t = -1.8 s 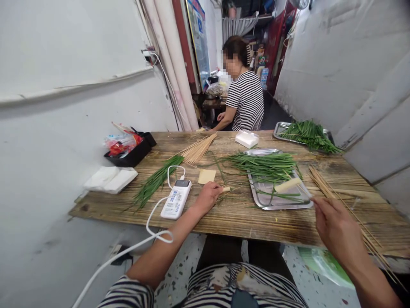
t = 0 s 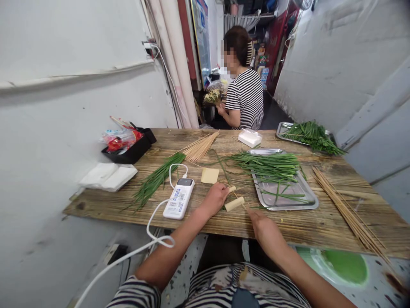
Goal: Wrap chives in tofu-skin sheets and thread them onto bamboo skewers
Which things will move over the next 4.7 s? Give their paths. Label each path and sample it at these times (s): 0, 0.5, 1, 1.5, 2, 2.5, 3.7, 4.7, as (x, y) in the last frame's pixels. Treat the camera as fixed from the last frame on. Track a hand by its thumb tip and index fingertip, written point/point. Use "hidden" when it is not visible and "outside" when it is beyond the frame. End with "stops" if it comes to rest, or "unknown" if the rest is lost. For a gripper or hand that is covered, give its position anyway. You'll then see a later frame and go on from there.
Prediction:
bamboo skewer with tofu-skin roll: (236, 204) (234, 204) (233, 201) (230, 196) (269, 188) (292, 191) stops
tofu-skin chive roll: (231, 189) (230, 190) (231, 189) (230, 191) (267, 183) (290, 186) stops
square tofu-skin sheet: (210, 175) (210, 175) (210, 175) (210, 175) (210, 175) (210, 175) (210, 174) (227, 195)
left hand: (230, 191)/(228, 196) (230, 191)/(229, 197) (230, 190)/(229, 196) (229, 192)/(232, 191) (228, 196)/(233, 194) (233, 200)/(234, 203) (204, 185)/(209, 179) (227, 206)/(228, 195)
right hand: (258, 221)/(245, 209) (251, 221)/(241, 212) (250, 216)/(241, 208) (244, 207)/(238, 202) (282, 206)/(273, 196) (304, 203)/(301, 202) (215, 183)/(216, 185) (240, 200)/(240, 203)

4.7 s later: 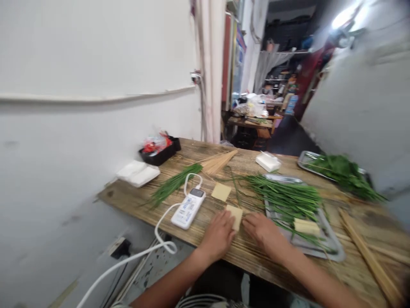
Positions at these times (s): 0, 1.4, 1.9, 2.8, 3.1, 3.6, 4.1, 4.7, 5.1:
small bunch of chives: hidden hidden (303, 185) (283, 233) (290, 239) (287, 235) (282, 241) (268, 235) (272, 253)
left hand: (232, 229)/(236, 217) (230, 230)/(234, 222) (230, 230)/(235, 220) (299, 233)/(294, 249) (309, 238)/(297, 253) (303, 239)/(297, 250) (285, 244)/(283, 261) (268, 239)/(265, 241) (270, 254)/(268, 266)
right hand: (247, 225)/(247, 229) (305, 195)/(305, 198) (319, 188)/(320, 192) (320, 239)/(301, 221) (350, 238)/(337, 208) (330, 239)/(318, 211) (290, 247)/(289, 249) (273, 240)/(271, 244) (282, 251)/(278, 251)

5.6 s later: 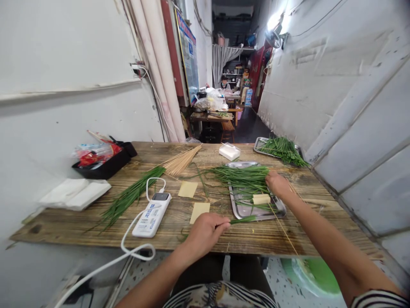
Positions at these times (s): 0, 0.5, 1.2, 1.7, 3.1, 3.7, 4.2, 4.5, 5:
small bunch of chives: (231, 222) (231, 226) (230, 228) (230, 226) (226, 219) (219, 229) (223, 210) (227, 216) (228, 212)
left hand: (230, 223)/(227, 235) (230, 226)/(229, 239) (229, 229)/(223, 246) (228, 229)/(226, 244) (240, 209)/(237, 215) (232, 217)/(229, 229) (220, 213)/(219, 225) (225, 219)/(226, 228) (225, 215)/(227, 222)
right hand: (267, 181)/(268, 184) (268, 181)/(268, 184) (268, 179)/(268, 181) (268, 179)/(268, 183) (240, 204)/(241, 203) (231, 195)/(237, 209) (231, 207)/(230, 204) (232, 219)/(235, 223) (231, 214)/(233, 223)

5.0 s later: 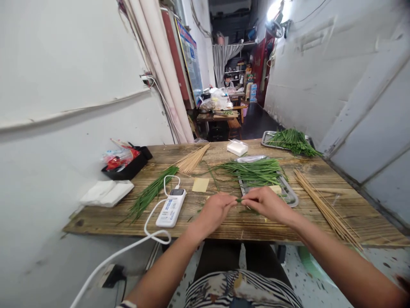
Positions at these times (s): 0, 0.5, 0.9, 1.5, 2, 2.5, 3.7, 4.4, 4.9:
small bunch of chives: (239, 200) (233, 204) (222, 217) (212, 219) (212, 208) (210, 203) (211, 200) hidden hidden
left hand: (236, 203)/(239, 210) (237, 193)/(243, 201) (237, 204)/(232, 211) (218, 222)/(222, 218) (211, 209)/(215, 206) (214, 199)/(217, 207) (213, 202)/(211, 211) (209, 205)/(214, 206) (208, 203)/(213, 205)
right hand: (242, 202)/(245, 210) (236, 188)/(237, 194) (234, 196)/(233, 193) (221, 221)/(215, 220) (218, 209)/(212, 209) (225, 200)/(221, 199) (217, 206)/(207, 201) (218, 206)/(212, 203) (217, 207)/(210, 203)

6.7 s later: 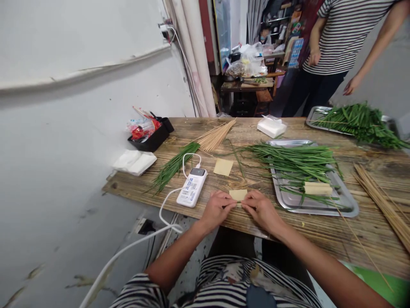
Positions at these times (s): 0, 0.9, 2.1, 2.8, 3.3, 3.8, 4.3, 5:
left hand: (236, 203)/(239, 204) (239, 204)/(241, 208) (244, 207)/(243, 212) (242, 207)/(242, 217) (237, 205)/(239, 211) (239, 211)/(241, 212) (241, 208)/(240, 211) (239, 207)/(241, 211)
right hand: (244, 204)/(241, 209) (243, 202)/(241, 208) (247, 201)/(235, 199) (247, 214)/(243, 213) (245, 212)/(243, 213) (243, 208)/(247, 214) stops

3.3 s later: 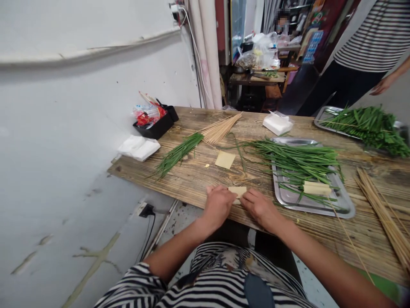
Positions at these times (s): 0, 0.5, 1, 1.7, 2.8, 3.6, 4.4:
right hand: (242, 204)/(240, 205) (241, 200)/(244, 206) (240, 200)/(241, 204) (239, 198)/(243, 205) (240, 199)/(241, 201) (240, 195)/(242, 202) (242, 199)/(238, 196)

